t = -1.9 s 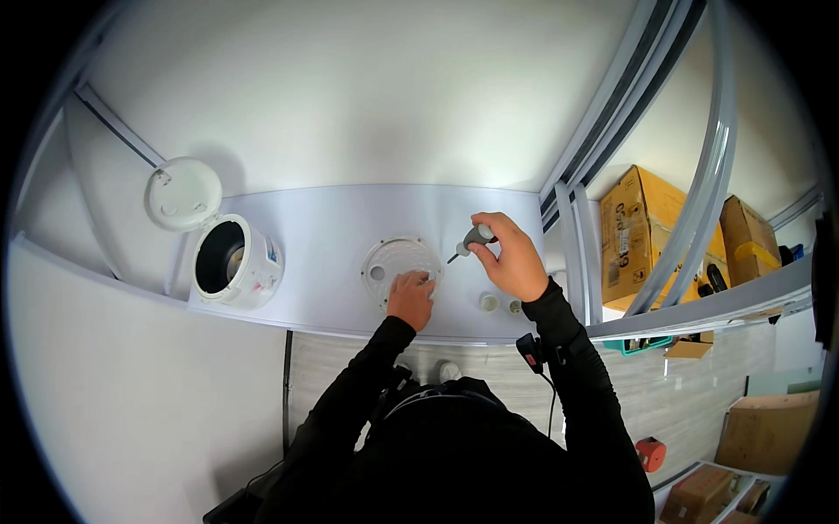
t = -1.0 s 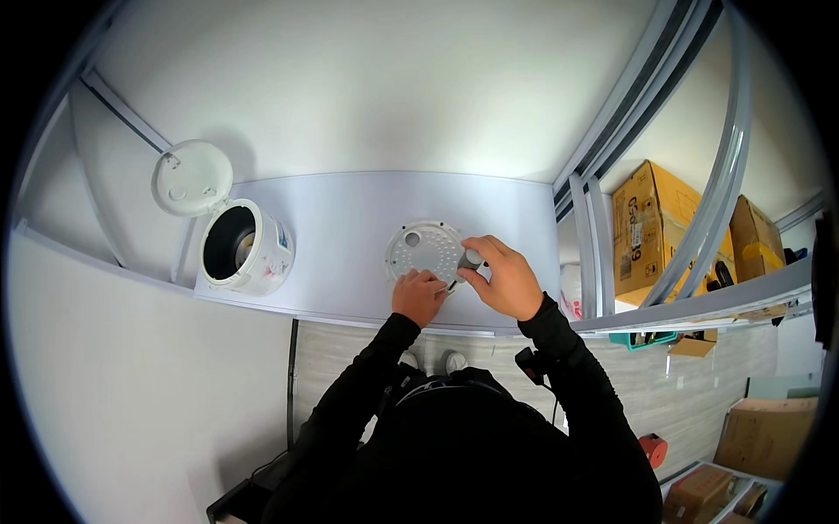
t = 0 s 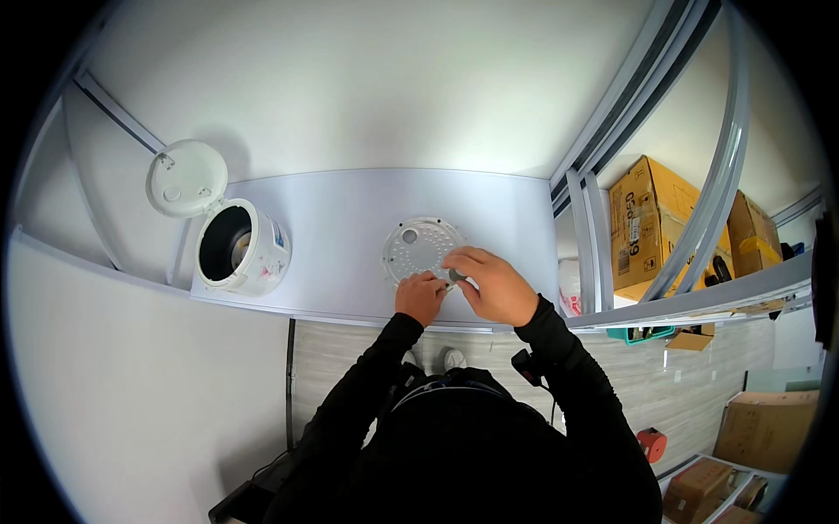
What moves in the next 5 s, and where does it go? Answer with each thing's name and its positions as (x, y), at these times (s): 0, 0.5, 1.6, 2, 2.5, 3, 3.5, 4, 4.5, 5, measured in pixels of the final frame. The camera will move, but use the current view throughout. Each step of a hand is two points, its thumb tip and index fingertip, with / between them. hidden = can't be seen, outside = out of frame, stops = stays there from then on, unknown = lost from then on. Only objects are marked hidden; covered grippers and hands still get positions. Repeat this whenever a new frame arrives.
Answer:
right hand: (453, 287)/(450, 262) (459, 273)/(455, 250) (456, 277)/(451, 258) (457, 276)/(453, 256) (465, 270)/(458, 253) (465, 270)/(459, 247) (459, 274)/(454, 253) (456, 271)/(452, 249) (459, 272)/(454, 254) (463, 269)/(460, 247)

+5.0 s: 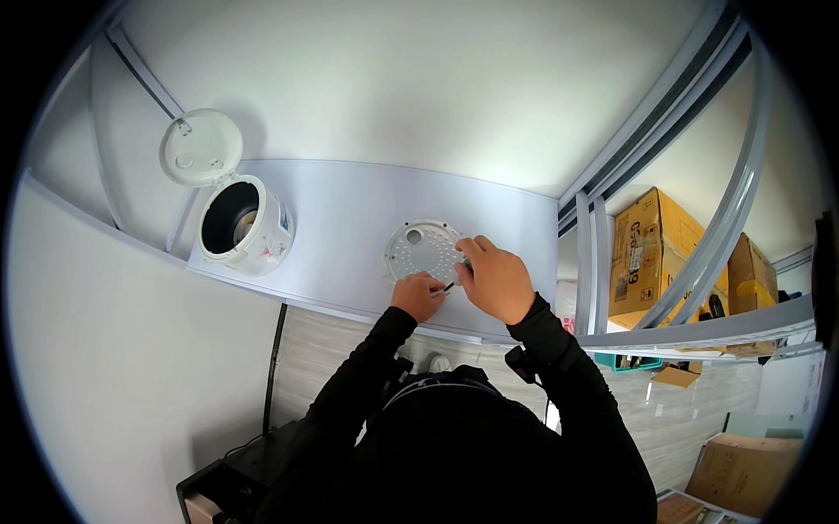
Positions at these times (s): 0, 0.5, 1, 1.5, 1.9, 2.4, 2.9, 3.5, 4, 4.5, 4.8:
grey-handled screwdriver: (463, 270) (462, 269) (462, 268) (464, 268) (478, 251) (490, 245) (491, 245) (489, 243) (492, 245) (488, 245) (483, 248)
left hand: (441, 295)/(440, 288) (439, 293)/(438, 291) (443, 292)/(436, 292) (446, 290)/(441, 290) (439, 278)/(438, 272) (435, 278)/(439, 274) (438, 282)/(437, 281) (440, 280)/(441, 274) (452, 293)/(447, 283) (442, 299)/(438, 293) (422, 301)/(422, 297)
right hand: (463, 275)/(463, 252) (465, 279)/(460, 255) (468, 277)/(459, 255) (473, 274)/(462, 252) (483, 253)/(487, 233) (500, 243)/(508, 225) (499, 245)/(507, 229) (496, 242)/(504, 225) (499, 244)/(508, 227) (495, 246)/(503, 229) (490, 248)/(498, 230)

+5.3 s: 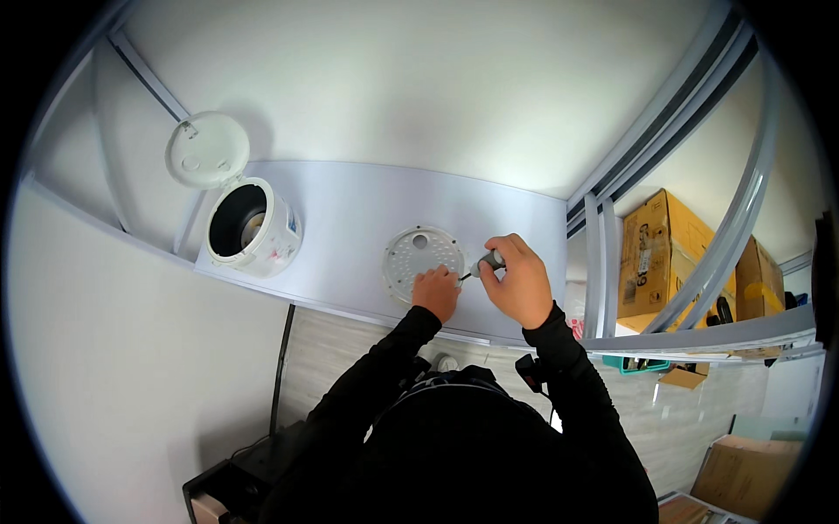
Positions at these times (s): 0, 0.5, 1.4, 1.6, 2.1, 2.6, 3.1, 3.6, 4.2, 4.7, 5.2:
grey-handled screwdriver: (485, 263) (480, 270) (471, 275) (471, 276) (473, 277) (473, 275) (468, 280) (470, 274) (478, 271) (490, 264) (488, 267)
right hand: (489, 264)/(490, 249) (481, 273)/(483, 257) (471, 278)/(470, 263) (474, 278)/(472, 259) (483, 283)/(481, 262) (472, 281)/(472, 260) (460, 284)/(464, 262) (467, 276)/(472, 265) (476, 266)/(481, 257) (492, 259)/(499, 252) (488, 262)/(496, 254)

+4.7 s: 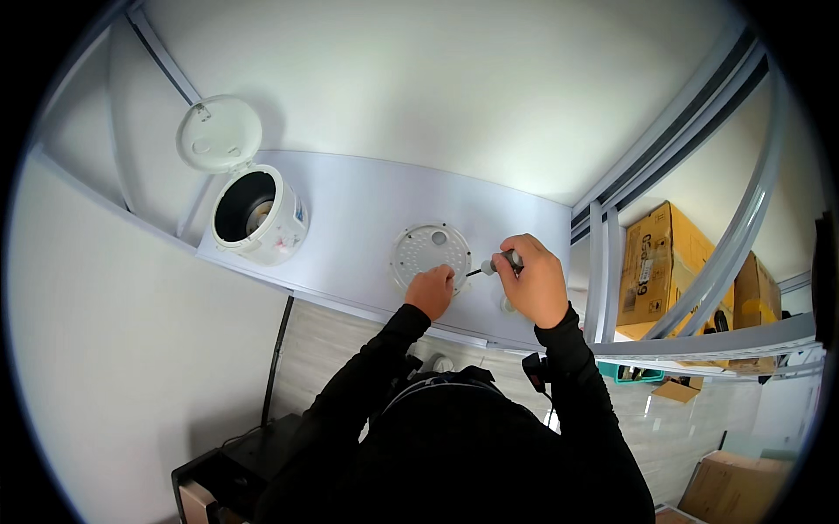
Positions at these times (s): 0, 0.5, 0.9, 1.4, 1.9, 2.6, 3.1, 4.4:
grey-handled screwdriver: (497, 263) (494, 267) (496, 267) (501, 265) (506, 263) (507, 261) (483, 264) (474, 281)
left hand: (452, 279)/(449, 278) (451, 288)/(446, 283) (448, 283)/(447, 281) (447, 282)/(446, 283) (456, 282)/(452, 271) (441, 290)/(445, 287) (426, 292)/(434, 294) (449, 292)/(450, 290)

